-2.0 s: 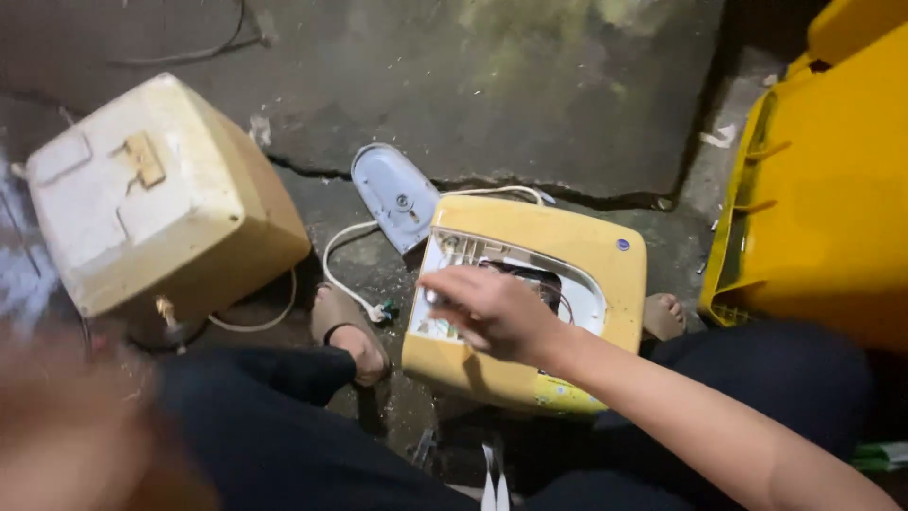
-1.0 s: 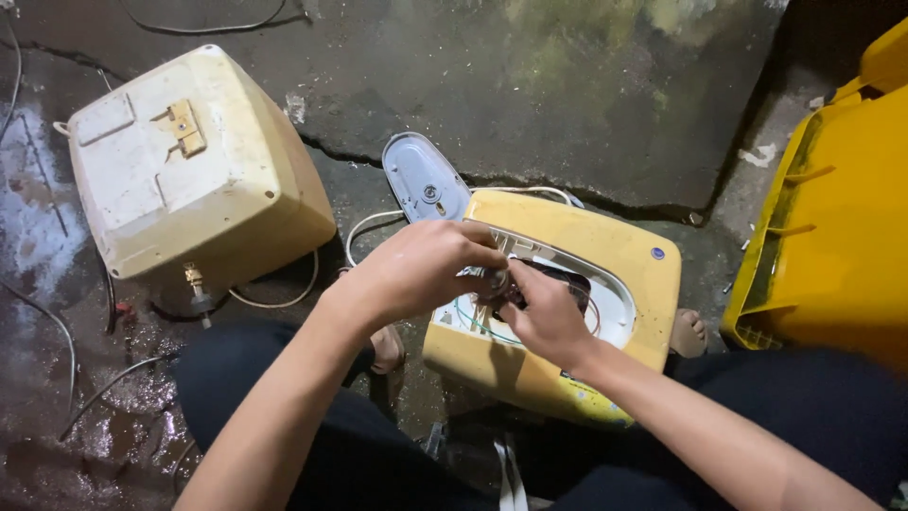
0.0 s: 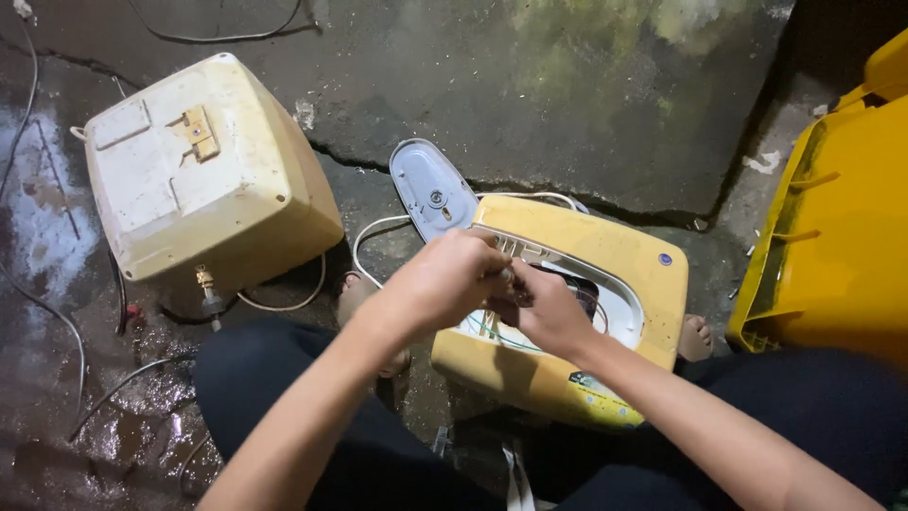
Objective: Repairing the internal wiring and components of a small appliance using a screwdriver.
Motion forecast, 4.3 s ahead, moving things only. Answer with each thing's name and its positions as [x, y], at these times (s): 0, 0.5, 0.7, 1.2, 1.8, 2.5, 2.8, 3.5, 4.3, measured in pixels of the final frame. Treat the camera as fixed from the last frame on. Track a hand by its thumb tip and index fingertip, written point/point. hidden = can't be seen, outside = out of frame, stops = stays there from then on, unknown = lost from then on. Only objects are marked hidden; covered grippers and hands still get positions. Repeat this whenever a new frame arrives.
screwdriver with grey and blue handle: [506, 282] [490, 284] [508, 289] [514, 272] [628, 204] [576, 242] [572, 246] [617, 229] [607, 234]
left hand: [504, 284]/[499, 286] [510, 294]/[513, 264] [498, 293]/[499, 279] [534, 280]/[535, 258] [520, 231]/[522, 232] [499, 148]/[511, 150] [527, 157]/[537, 160] [478, 277]/[481, 267] [475, 279]/[481, 280]
right hand: [488, 299]/[498, 288] [502, 309]/[502, 310] [492, 301]/[496, 295] [503, 296]/[508, 303] [617, 195]/[611, 190] [558, 266]/[556, 182] [569, 209]/[528, 225] [620, 187]/[594, 208] [610, 200]/[589, 215]

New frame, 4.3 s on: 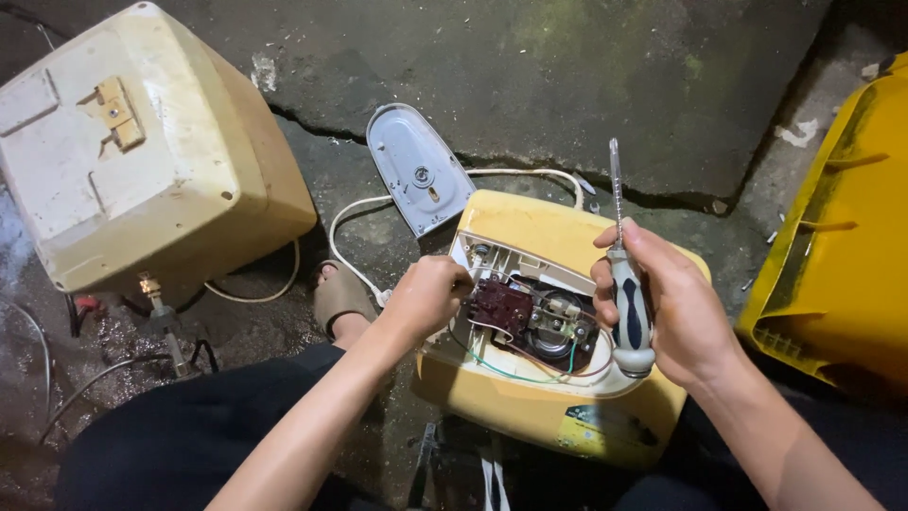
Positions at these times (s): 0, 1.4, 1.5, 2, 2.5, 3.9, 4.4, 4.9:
screwdriver with grey and blue handle: [623, 270] [602, 269] [598, 268] [589, 268] [607, 269] [586, 270] [579, 271] [592, 268]
left hand: [463, 288]/[470, 288] [467, 287]/[478, 288] [468, 287]/[478, 288] [476, 290]/[483, 271] [453, 294]/[455, 292] [451, 312]/[467, 297] [453, 304]/[462, 300] [465, 303]/[468, 302]
right hand: [630, 227]/[601, 240] [604, 227]/[581, 242] [600, 226]/[577, 241] [590, 229]/[570, 244] [607, 232]/[586, 252] [586, 231]/[564, 253] [575, 229]/[558, 250] [594, 225]/[574, 242]

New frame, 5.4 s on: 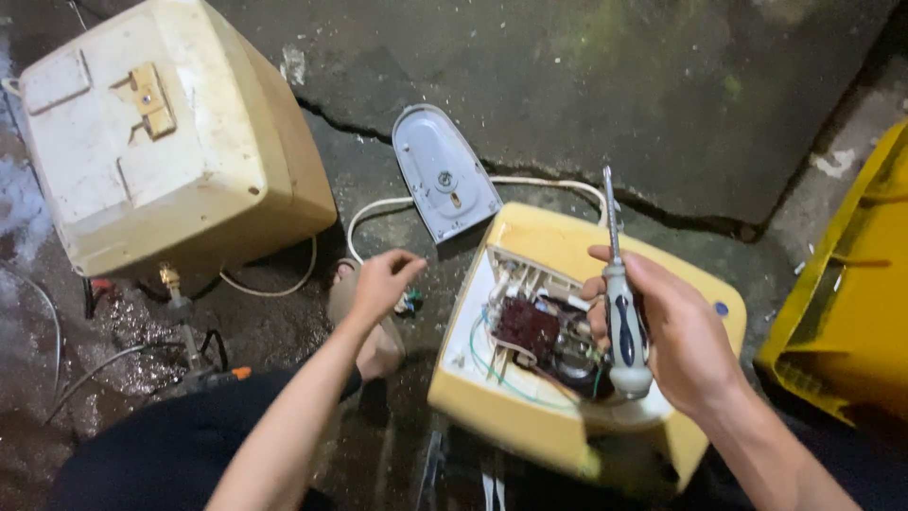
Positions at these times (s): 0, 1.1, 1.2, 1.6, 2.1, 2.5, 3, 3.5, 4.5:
screwdriver with grey and blue handle: [619, 287] [674, 277] [675, 279] [666, 279] [654, 290] [627, 334] [690, 289] [718, 271] [610, 298]
left hand: [428, 264]/[422, 264] [451, 223]/[449, 220] [456, 225]/[452, 224] [449, 226]/[451, 227] [448, 195]/[452, 201] [590, 146]/[606, 154] [536, 222]/[552, 216] [526, 262]/[526, 265] [507, 315]/[502, 293]
right hand: [636, 260]/[600, 249] [679, 289]/[661, 273] [679, 289]/[662, 275] [667, 277]/[649, 266] [656, 269]/[621, 261] [628, 304]/[602, 307] outside/[741, 293] [684, 269]/[658, 249] [569, 308]/[570, 286]

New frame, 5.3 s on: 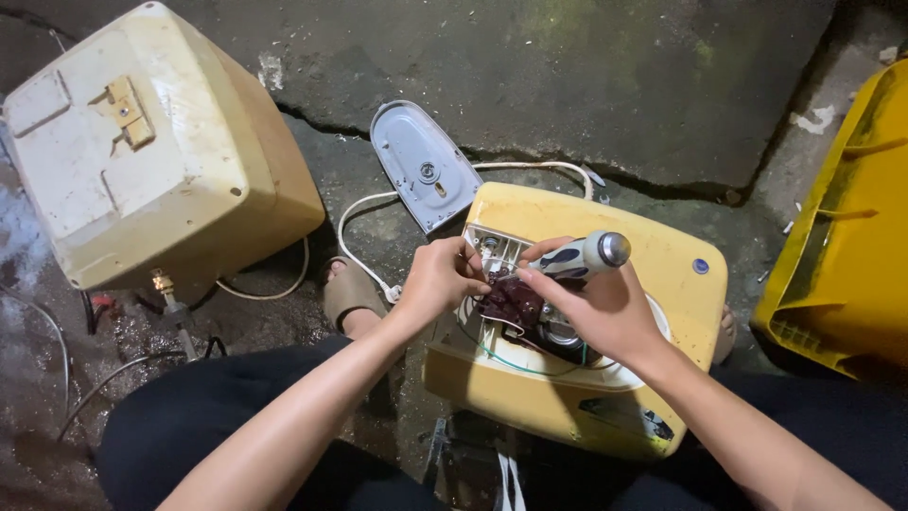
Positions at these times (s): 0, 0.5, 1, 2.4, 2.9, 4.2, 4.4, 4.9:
screwdriver with grey and blue handle: [560, 263] [548, 262] [544, 263] [533, 280] [526, 285] [524, 283] [530, 278] [524, 269]
left hand: [487, 296]/[480, 275] [490, 296]/[483, 276] [488, 296]/[481, 277] [525, 290]/[563, 250] [523, 282]/[548, 240] [498, 278]/[540, 239] [516, 270]/[541, 244] [528, 288]/[543, 242]
right hand: [525, 278]/[527, 258] [509, 278]/[511, 260] [512, 273]/[512, 256] [514, 282]/[517, 296] [525, 285]/[533, 299] [510, 291]/[499, 256] [510, 291]/[493, 240] [504, 282]/[510, 262]

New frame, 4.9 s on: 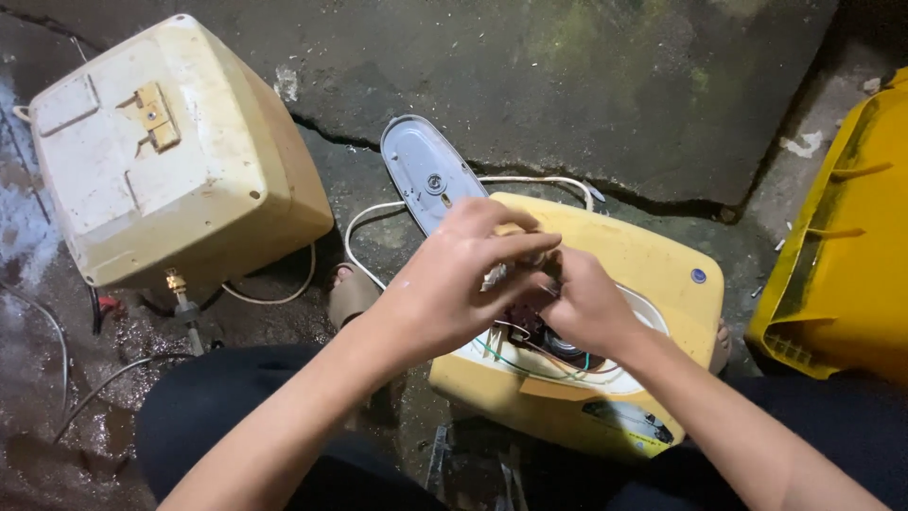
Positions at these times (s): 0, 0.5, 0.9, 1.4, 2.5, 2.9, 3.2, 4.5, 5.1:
screwdriver with grey and blue handle: [538, 267] [552, 271] [543, 280] [531, 269] [514, 263] [547, 267] [587, 258] [602, 262] [589, 259]
left hand: [543, 282]/[558, 239] [544, 270]/[570, 240] [550, 276]/[563, 240] [538, 266]/[546, 235] [447, 154]/[451, 140] [405, 200]/[403, 202] [407, 200]/[407, 189] [488, 317]/[482, 301] [498, 316]/[486, 300]
right hand: [516, 281]/[522, 262] [518, 285]/[533, 251] [521, 282]/[534, 273] [517, 294]/[517, 273] [485, 280]/[522, 266] [525, 277]/[552, 262] [576, 254]/[588, 249] [593, 257]/[610, 248] [574, 253]/[590, 242]

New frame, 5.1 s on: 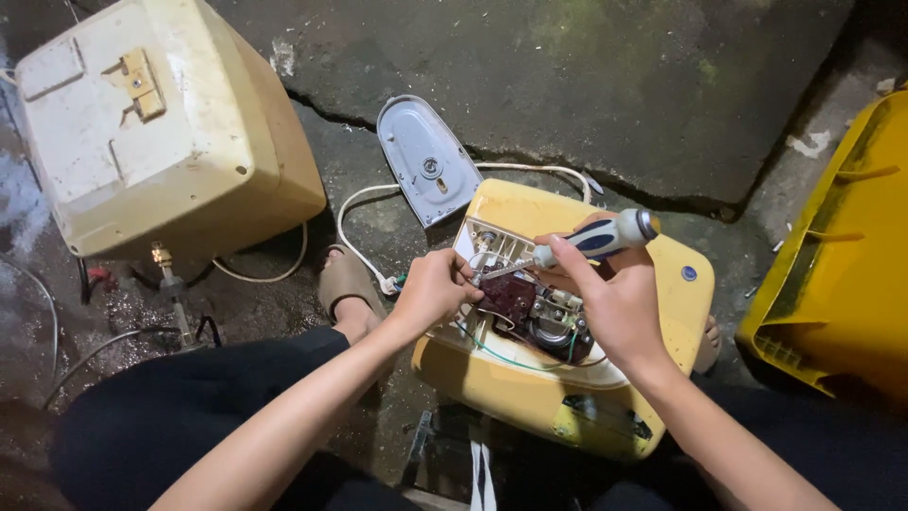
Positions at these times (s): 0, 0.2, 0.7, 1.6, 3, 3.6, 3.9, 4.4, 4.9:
screwdriver with grey and blue handle: [567, 248] [565, 249] [555, 259] [525, 270] [494, 282] [486, 287] [489, 300] [485, 283] [498, 292]
left hand: [480, 303]/[469, 286] [479, 302]/[465, 281] [484, 299]/[471, 285] [476, 304]/[465, 288] [500, 296]/[494, 283] [488, 300]/[520, 256] [484, 300]/[530, 263] [499, 312]/[511, 257] [474, 295]/[511, 258]
right hand: [553, 241]/[570, 231] [549, 241]/[567, 231] [529, 258]/[548, 249] [501, 280]/[520, 261] [510, 300]/[485, 277] [484, 285]/[488, 287] [452, 294]/[447, 301] [467, 311]/[477, 268] [477, 307]/[449, 255]

